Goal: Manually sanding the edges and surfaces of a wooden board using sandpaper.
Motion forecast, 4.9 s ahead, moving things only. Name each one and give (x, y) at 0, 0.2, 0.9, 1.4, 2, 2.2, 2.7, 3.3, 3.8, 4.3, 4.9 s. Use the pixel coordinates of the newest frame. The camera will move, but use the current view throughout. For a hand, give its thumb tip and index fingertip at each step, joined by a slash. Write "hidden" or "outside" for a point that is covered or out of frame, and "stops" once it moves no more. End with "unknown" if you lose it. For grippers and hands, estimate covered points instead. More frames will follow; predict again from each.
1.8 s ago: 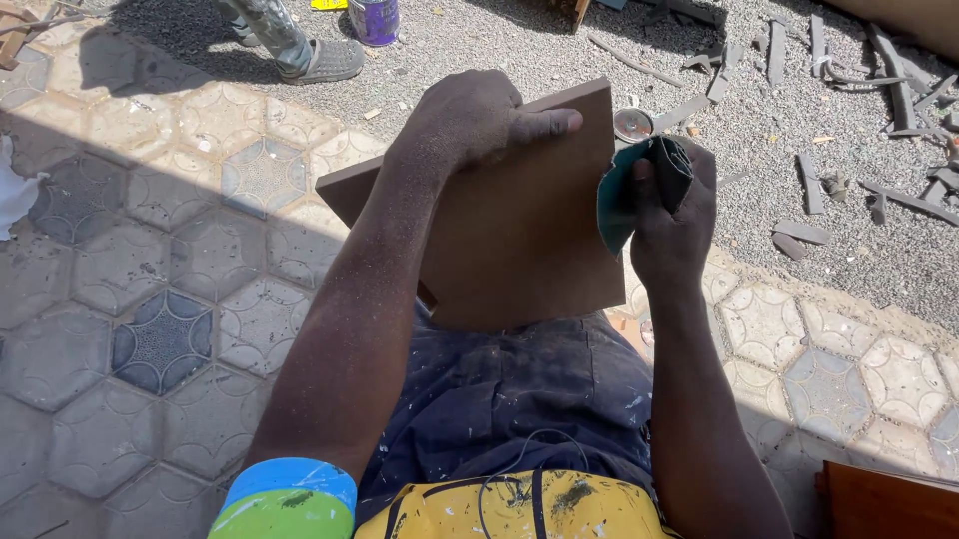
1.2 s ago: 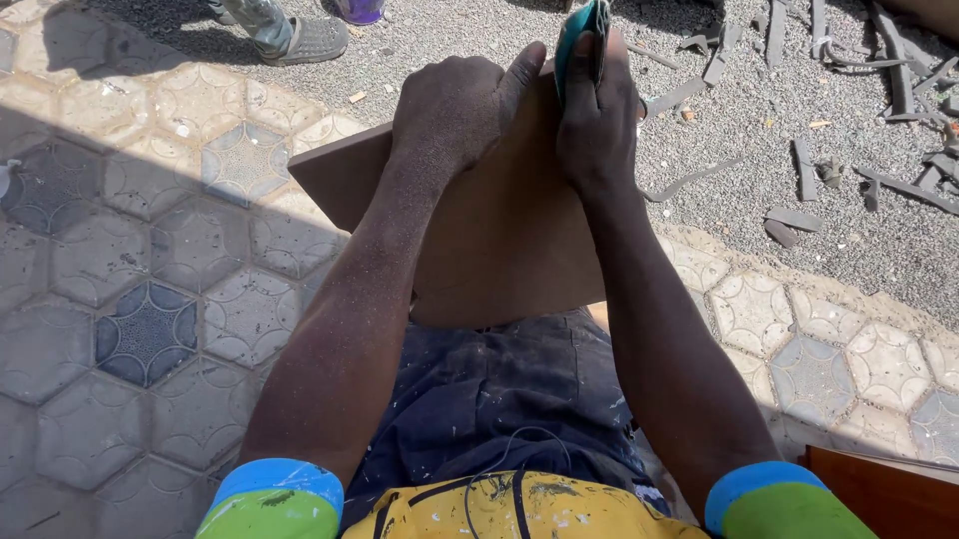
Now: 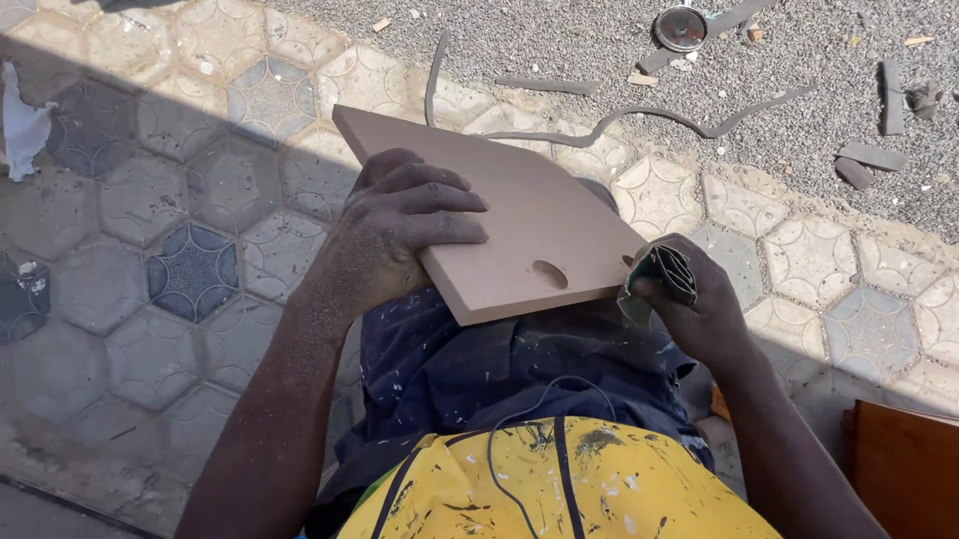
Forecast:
brown wooden board: (509, 217) (493, 219) (480, 267) (488, 257) (471, 253) (489, 254) (490, 237) (487, 175) (477, 166) (496, 172) (490, 176)
folded teal and black sandpaper: (656, 279) (667, 289) (671, 288) (661, 292) (651, 296) (604, 286) (560, 231) (598, 194) (595, 162) outside (565, 172)
left hand: (483, 248)/(480, 230) (457, 243)/(453, 239) (417, 324)/(437, 304) (382, 300)/(403, 289) (430, 299)/(445, 280) (396, 267)/(420, 250) (370, 307)/(388, 263) (406, 202)/(428, 193) (458, 50)/(464, 64) outside/(525, 12) outside/(499, 40)
right hand: (627, 282)/(636, 276) (645, 281)/(637, 286) (658, 278)/(666, 299) (637, 276)/(641, 295) (625, 283)/(626, 305) (593, 283)/(608, 289) (545, 234)/(576, 227) (585, 196)/(593, 202) (589, 162)/(564, 188) (570, 12)/(517, 11) (563, 179)/(559, 150)

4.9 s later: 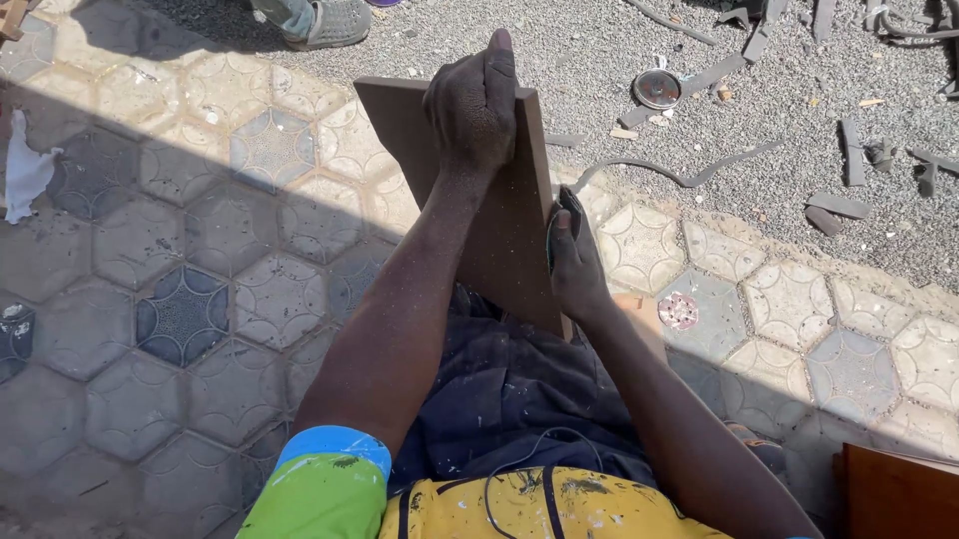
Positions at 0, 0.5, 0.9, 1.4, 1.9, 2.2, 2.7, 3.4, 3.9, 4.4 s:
brown wooden board: (498, 217) (499, 222) (507, 225) (542, 242) (525, 240) (527, 245) (522, 249) (538, 245) stops
folded teal and black sandpaper: (565, 213) (568, 237) (599, 156) (627, 199) (609, 265) (600, 222) (595, 238) (605, 231) (603, 261) (612, 257)
left hand: (499, 47)/(505, 99) (512, 52)/(519, 101) (537, 39)/(542, 82) (591, 55)/(588, 101) (556, 51)/(555, 104) (565, 56)/(553, 110) (558, 72)/(548, 128) (552, 58)/(558, 104) (560, 63)/(561, 110) (569, 68)/(570, 115)
right hand: (564, 219)/(559, 192) (566, 241)/(557, 235) (594, 157)/(564, 129) (598, 207)/(587, 186) (599, 257)/(586, 251) (592, 207)/(577, 213) (588, 225)/(573, 232) (608, 219)/(566, 230) (606, 264)/(582, 270) (615, 261)/(602, 242)

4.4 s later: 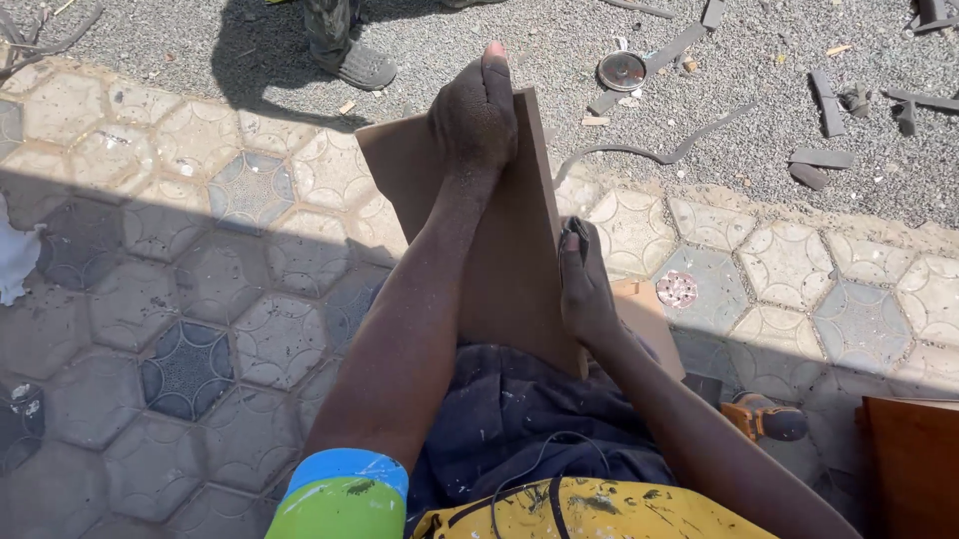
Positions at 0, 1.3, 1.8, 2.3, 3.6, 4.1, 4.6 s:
brown wooden board: (502, 240) (499, 214) (522, 233) (489, 205) (489, 238) (495, 232) (491, 241)
folded teal and black sandpaper: (571, 237) (587, 142) (602, 114) (578, 213) (504, 143) (539, 189) (527, 219)
left hand: (490, 53)/(503, 101) (550, 23)/(526, 54) (554, 37)/(551, 68) outside/(445, 51) (476, 63)/(459, 90) (485, 49)/(477, 91) (468, 66)/(471, 113)
right hand: (574, 240)/(560, 223) (583, 143)/(582, 146) (589, 94)/(558, 103) (586, 211)/(563, 222) (502, 138)/(497, 153) (540, 181)/(524, 183) (527, 211)/(521, 217)

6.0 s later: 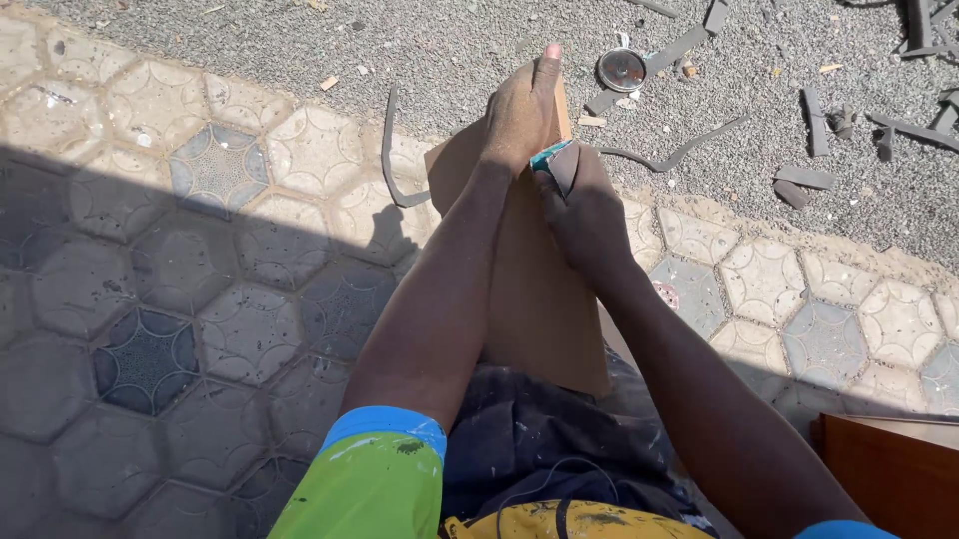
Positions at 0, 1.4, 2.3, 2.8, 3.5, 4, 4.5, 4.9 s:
brown wooden board: (532, 269) (556, 271) (536, 263) (554, 255) (558, 257) (556, 263) (553, 256) (544, 259)
folded teal and black sandpaper: (556, 162) (638, 211) (581, 231) (599, 304) (585, 313) (631, 211) (560, 332) (584, 270)
left hand: (551, 53)/(556, 86) (576, 333)/(560, 296) (538, 306)/(525, 287) (539, 324)/(554, 292) (531, 322)/(549, 289) (537, 320)/(551, 286) (534, 309)/(543, 284) (529, 308)/(538, 279)
right hand: (540, 184)/(557, 159) (633, 210)/(630, 183) (570, 238)/(583, 203) (567, 308)/(594, 320) (546, 312)/(580, 323) (624, 209)/(652, 205) (563, 333)/(553, 307) (585, 275)/(580, 254)

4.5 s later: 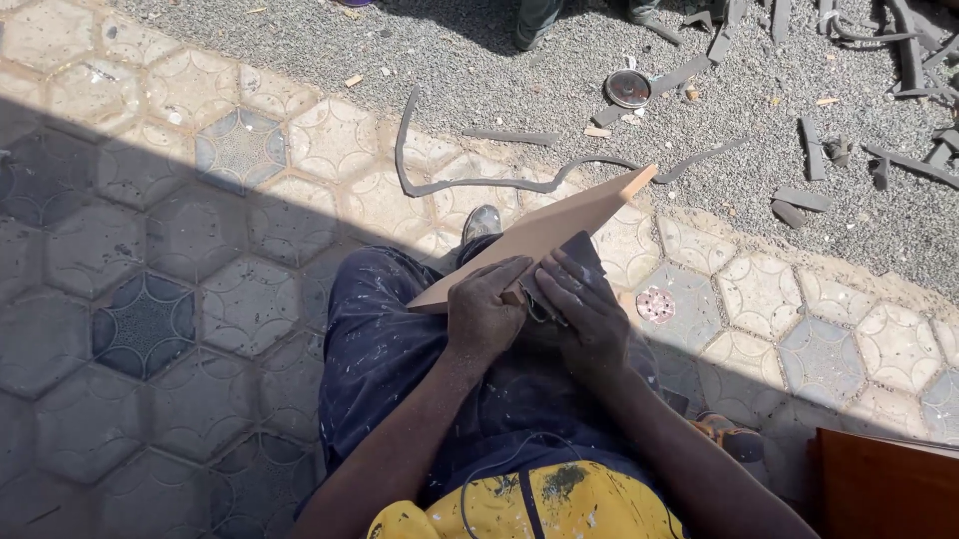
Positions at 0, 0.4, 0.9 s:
folded teal and black sandpaper: (538, 296) (566, 244) (628, 234)
right hand: (540, 297)/(533, 274) (566, 249)/(563, 230) (632, 208)/(633, 202)

